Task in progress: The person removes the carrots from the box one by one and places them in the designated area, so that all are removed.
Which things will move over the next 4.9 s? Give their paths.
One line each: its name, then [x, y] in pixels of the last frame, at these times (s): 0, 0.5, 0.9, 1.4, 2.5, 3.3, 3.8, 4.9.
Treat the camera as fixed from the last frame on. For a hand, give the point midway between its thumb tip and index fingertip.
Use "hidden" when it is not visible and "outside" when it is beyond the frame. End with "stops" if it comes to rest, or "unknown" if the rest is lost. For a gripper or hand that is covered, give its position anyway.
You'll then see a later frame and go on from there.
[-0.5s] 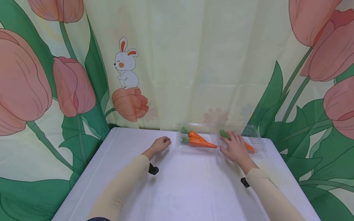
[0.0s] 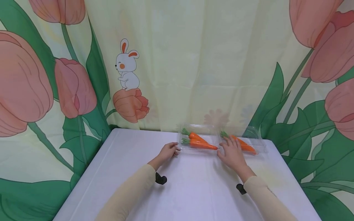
clear plastic clamshell box: [198, 140] [198, 141] [196, 144] [195, 149] [189, 162] [190, 163] stops
orange carrot with green top: [200, 144] [199, 145] [197, 149] [197, 155] [191, 168] [191, 170] stops
orange carrot with green top: [198, 138] [197, 139] [196, 142] [195, 147] [188, 160] [189, 162] stops
left hand: [179, 146] [178, 147] [176, 151] [173, 157] [166, 169] [168, 174] [166, 173] [170, 176]
right hand: [222, 149] [220, 152] [219, 156] [220, 160] [217, 174] [216, 176] [215, 180] [215, 180]

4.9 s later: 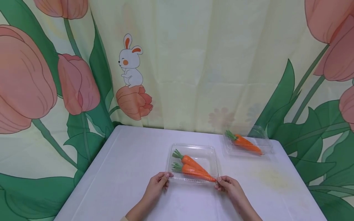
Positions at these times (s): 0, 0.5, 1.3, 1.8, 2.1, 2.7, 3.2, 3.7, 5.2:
clear plastic clamshell box: [192, 165] [192, 169] stops
orange carrot with green top: [194, 171] [194, 176] [193, 179] [194, 181] [194, 183] stops
orange carrot with green top: [192, 163] [191, 168] [191, 169] [192, 170] [191, 172] stops
left hand: [173, 176] [165, 176] [168, 163] [169, 163] stops
right hand: [219, 181] [220, 184] [219, 182] [214, 181] [218, 174] [227, 153] [230, 146] [228, 141] [225, 144]

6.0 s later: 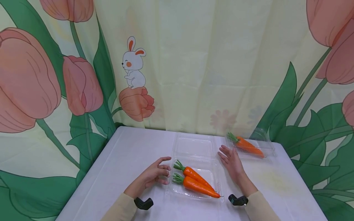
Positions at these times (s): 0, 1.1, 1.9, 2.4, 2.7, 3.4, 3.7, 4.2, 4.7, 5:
orange carrot with green top: [196, 186] [196, 186] [196, 186] [196, 186] [196, 186] [195, 184] [195, 180] [199, 174] [202, 170] [204, 169]
right hand: [230, 147] [208, 164] [196, 186] [192, 188] [192, 186] [194, 184] [194, 180] [198, 171] [204, 163] [208, 160]

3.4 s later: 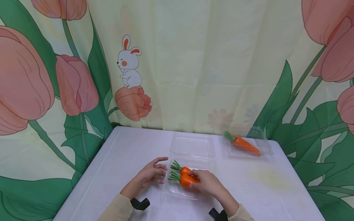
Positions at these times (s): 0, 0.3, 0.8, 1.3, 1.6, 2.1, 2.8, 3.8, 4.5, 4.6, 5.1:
orange carrot with green top: [192, 183] [192, 179] [197, 173] [199, 169] [201, 168] [205, 168] [213, 170] [225, 176] [229, 180] [230, 180] [232, 182]
right hand: [191, 183] [191, 179] [196, 170] [201, 163] [205, 159] [209, 159] [216, 161] [229, 167] [234, 172] [236, 173] [237, 177]

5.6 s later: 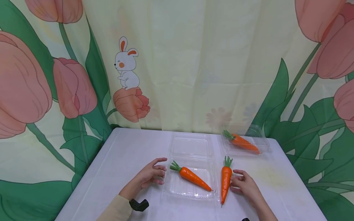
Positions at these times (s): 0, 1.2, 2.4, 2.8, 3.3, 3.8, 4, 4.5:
right hand: [234, 175] [232, 171] [226, 162] [217, 159] [203, 162] [194, 170] [192, 173] [189, 176]

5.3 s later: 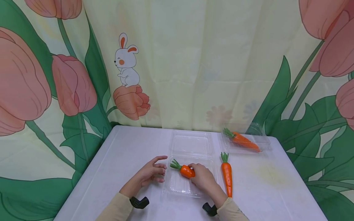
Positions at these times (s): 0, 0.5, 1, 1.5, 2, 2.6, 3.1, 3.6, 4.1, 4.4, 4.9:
orange carrot with green top: [192, 174] [192, 175] [191, 172] [189, 171] [191, 169] [193, 166] [197, 165] [200, 166] [205, 166] [208, 167] [213, 168]
right hand: [191, 175] [191, 175] [190, 173] [188, 170] [191, 166] [194, 163] [198, 161] [202, 162] [207, 162] [211, 163] [216, 164]

